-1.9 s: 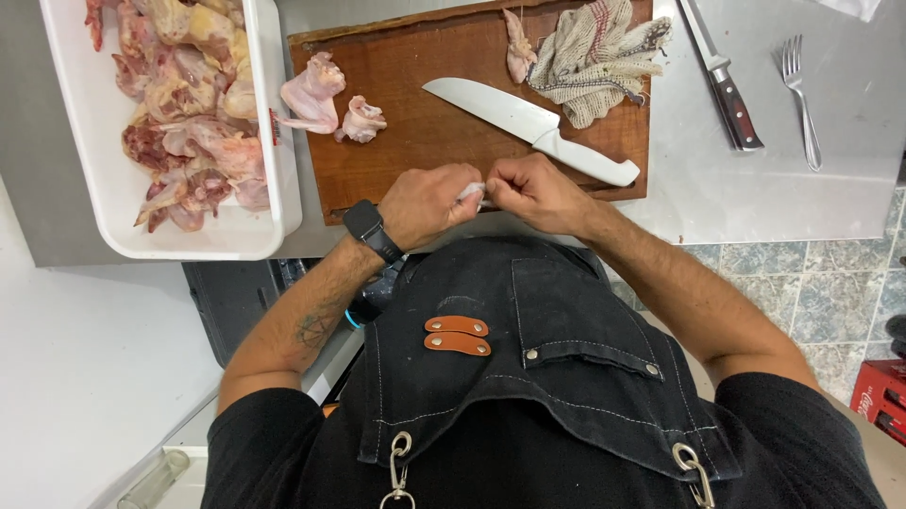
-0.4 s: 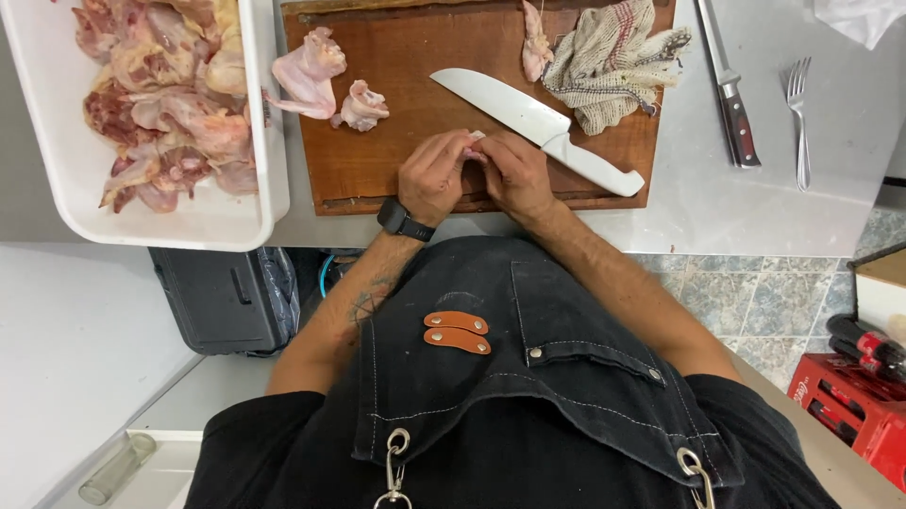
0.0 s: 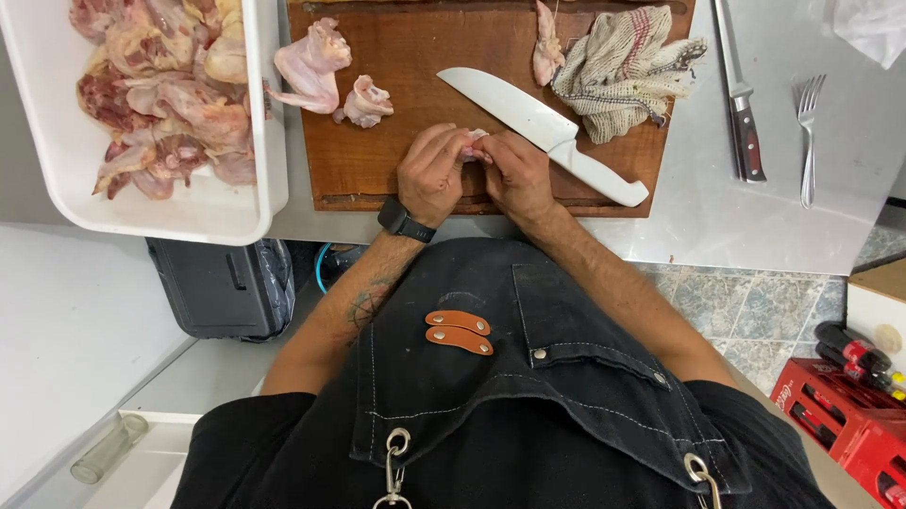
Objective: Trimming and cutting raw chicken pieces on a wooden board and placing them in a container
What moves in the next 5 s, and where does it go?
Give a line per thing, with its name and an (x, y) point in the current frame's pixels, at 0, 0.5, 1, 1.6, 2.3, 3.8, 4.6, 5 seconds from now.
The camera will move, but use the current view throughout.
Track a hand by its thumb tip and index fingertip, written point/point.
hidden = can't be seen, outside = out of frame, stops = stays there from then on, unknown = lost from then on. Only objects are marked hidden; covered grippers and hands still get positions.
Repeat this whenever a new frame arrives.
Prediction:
small chicken wing middle section: (476, 144) (485, 157) (492, 242) (496, 238) (600, 136) (618, 197) (618, 202) (595, 222)
striped beige cloth: (623, 71) (623, 71) (623, 71) (623, 71) (632, 84) (649, 123) (638, 139) (638, 135)
left hand: (469, 143)/(473, 135) (491, 163)/(493, 147) (500, 229)/(484, 221) (501, 224)/(496, 210) (590, 120)/(586, 123) (626, 182)/(615, 171) (634, 215)/(597, 237) (625, 202)/(609, 233)
right hand: (478, 146)/(473, 147) (513, 166)/(512, 161) (506, 222)/(522, 238) (512, 227)/(514, 248) (666, 98)/(647, 111) (660, 199)/(660, 221) (677, 210)/(677, 203) (685, 188)/(691, 175)

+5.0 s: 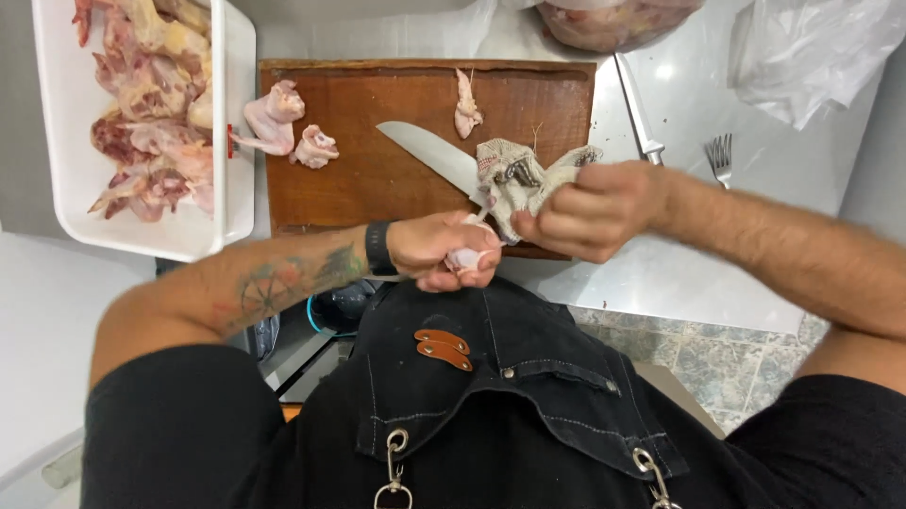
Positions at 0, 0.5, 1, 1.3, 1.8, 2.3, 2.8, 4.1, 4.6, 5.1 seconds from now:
small chicken wing middle section: (466, 252) (486, 217) (471, 200) (405, 205) (428, 195) (351, 177) (338, 186) (315, 153) (319, 161) (333, 190)
left hand: (492, 235)/(480, 263) (496, 229)/(497, 202) (486, 204)/(473, 234) (428, 194)/(418, 219) (442, 196)/(449, 182) (358, 191)/(363, 180) (348, 194)/(352, 182) (318, 164)/(307, 145) (313, 177)/(308, 169) (338, 197)/(336, 161)
right hand: (520, 220)/(529, 211) (513, 225)/(541, 242) (531, 199)/(554, 211) (557, 183)/(575, 187) (462, 202)/(469, 198) (404, 209)/(405, 185) (354, 208)/(367, 204) (273, 8)/(307, 13) (324, 187)/(347, 194) (318, 186)/(349, 191)

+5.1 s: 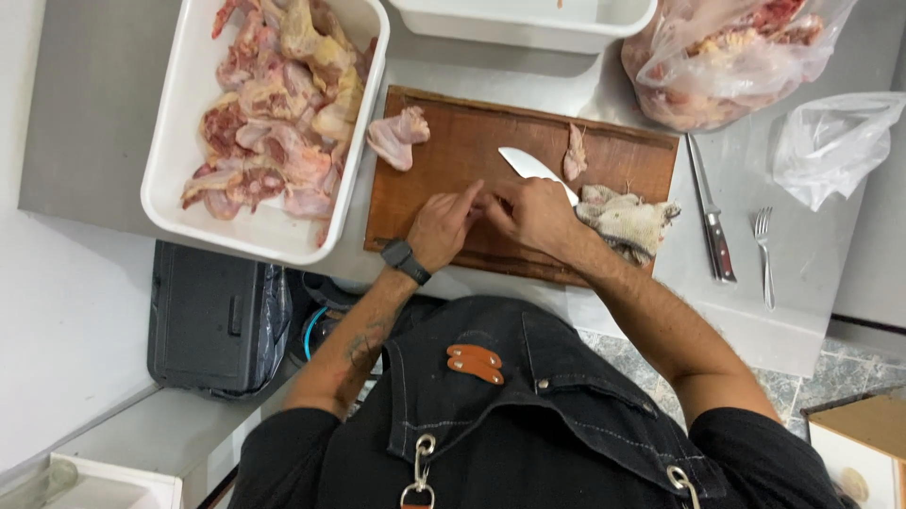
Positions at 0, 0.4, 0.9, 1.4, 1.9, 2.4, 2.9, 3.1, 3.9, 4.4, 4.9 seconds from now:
small chicken wing middle section: (477, 206) (464, 225) (467, 220) (448, 217) (467, 216) (485, 215) (479, 106) outside (445, 3) stops
chicken wing tip: (575, 154) (575, 154) (575, 154) (575, 154) (575, 154) (575, 154) (575, 154) (575, 154) (575, 154) (658, 181) (764, 118)
striped beige cloth: (627, 223) (627, 223) (627, 223) (627, 223) (627, 223) (627, 223) (627, 223) (627, 223) (644, 218) (672, 224) (710, 231)
left hand: (467, 214)/(482, 182) (465, 209)/(467, 191) (461, 199)/(466, 186) (479, 213)/(489, 198) (516, 223)/(507, 224) (503, 230)/(508, 189) (450, 202)/(437, 179) (449, 208)/(443, 185) (583, 177)/(568, 163) (658, 193)/(668, 172) (777, 121)/(764, 131)
right hand: (482, 199)/(506, 208) outside outside (870, 307)/(856, 314) (675, 253)/(701, 238) (517, 235)/(530, 226) (523, 105)/(540, 113) outside (682, 190)/(672, 188) (700, 185)/(677, 195) (760, 175)/(763, 161)

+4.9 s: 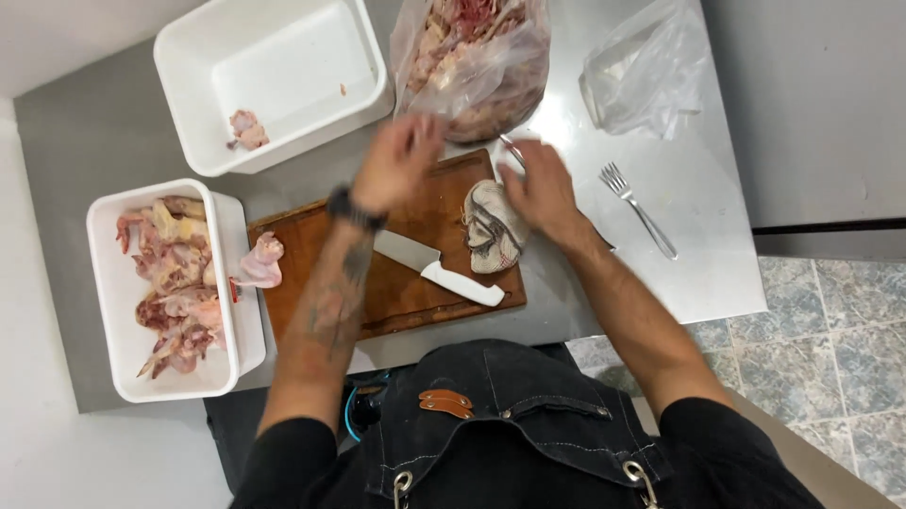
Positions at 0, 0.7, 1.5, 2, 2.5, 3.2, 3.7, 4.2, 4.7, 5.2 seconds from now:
whole raw chicken wing: (260, 263) (260, 263) (275, 266) (349, 277) (350, 259) (347, 259) (419, 196) (403, 196) (394, 232) (406, 240)
striped beige cloth: (493, 226) (501, 214) (520, 212) (520, 212) (524, 202) (241, 326) (388, 255) (290, 247) (259, 293) (273, 295)
white-handled chef's knife: (425, 263) (425, 263) (440, 247) (457, 239) (592, 225) (557, 229) stops
left hand: (440, 129)/(445, 138) (291, 92)/(283, 92) (272, 271)/(259, 259) (315, 274)/(294, 246) (531, 225)/(538, 209) (279, 348)/(225, 317) (434, 271)/(428, 251) (324, 250)/(289, 232) (265, 296)/(256, 290) (373, 266)/(381, 228)
right hand: (502, 160)/(505, 144) (511, 194)/(495, 177) (461, 292)/(447, 265) (460, 290)/(461, 257) (568, 277)/(582, 260) (355, 268)/(358, 265) (428, 199)/(423, 206) (409, 208)/(416, 217) (407, 263)/(399, 255) (404, 257)/(396, 241)

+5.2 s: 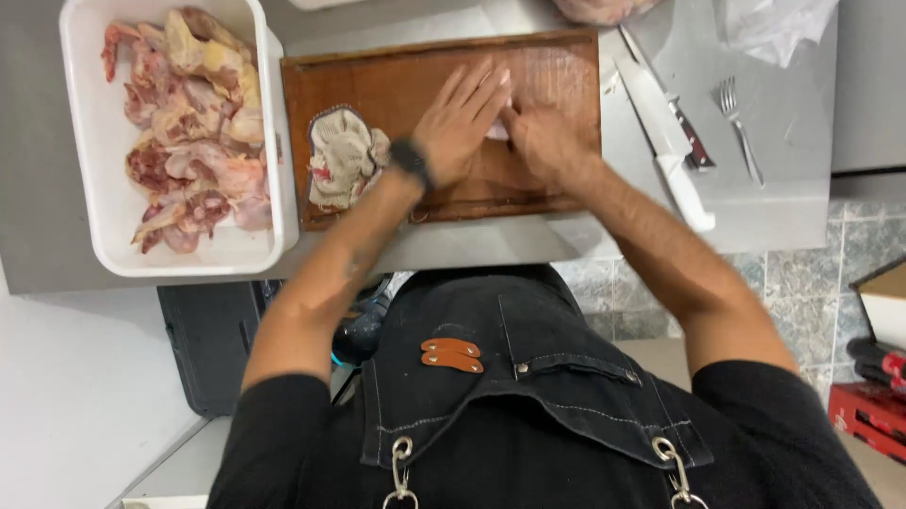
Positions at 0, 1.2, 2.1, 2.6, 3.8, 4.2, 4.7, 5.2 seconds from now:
whole raw chicken wing: (500, 124) (485, 153) (488, 150) (484, 154) (470, 142) (503, 127) (497, 133) (497, 141)
left hand: (467, 145)/(507, 92) (466, 152)/(463, 155) (466, 108)/(467, 125) (476, 105)/(492, 80) (457, 128)/(457, 126) (471, 133)/(489, 105) (477, 120)/(477, 119) (489, 124)/(480, 126)
right hand: (512, 138)/(505, 118) (490, 155)/(506, 151) (481, 153)/(495, 155) (473, 150)/(485, 158) (472, 147)/(486, 137) (503, 141)/(516, 128) (520, 85)/(511, 143) (507, 94)/(506, 134)

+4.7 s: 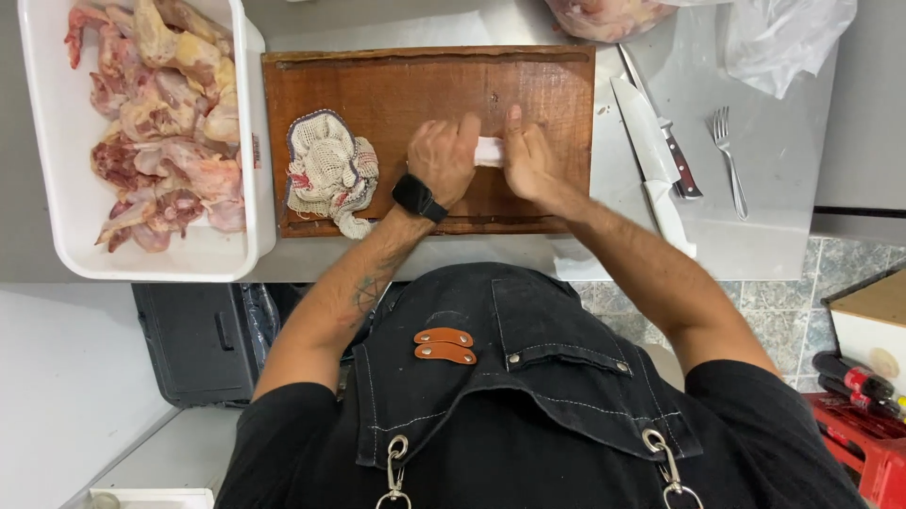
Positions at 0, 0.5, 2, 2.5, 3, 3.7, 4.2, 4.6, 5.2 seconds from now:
whole raw chicken wing: (488, 151) (487, 161) (466, 182) (470, 176) (475, 171) (489, 176) (494, 179) (493, 166) (478, 168)
left hand: (467, 139)/(468, 139) (480, 148)/(470, 150) (454, 141)/(452, 127) (457, 146)/(451, 124) (458, 149)/(455, 131) (484, 195)/(494, 154) (494, 180)/(492, 143) (490, 182)/(491, 147) (451, 178)/(450, 155)
right hand: (514, 111)/(501, 167) (499, 118)/(496, 159) (461, 151)/(484, 185) (467, 182)/(477, 208) (482, 163)/(498, 194) (492, 147)/(507, 179) (502, 154)/(518, 183) (496, 173)/(516, 183) (510, 156)/(533, 177)

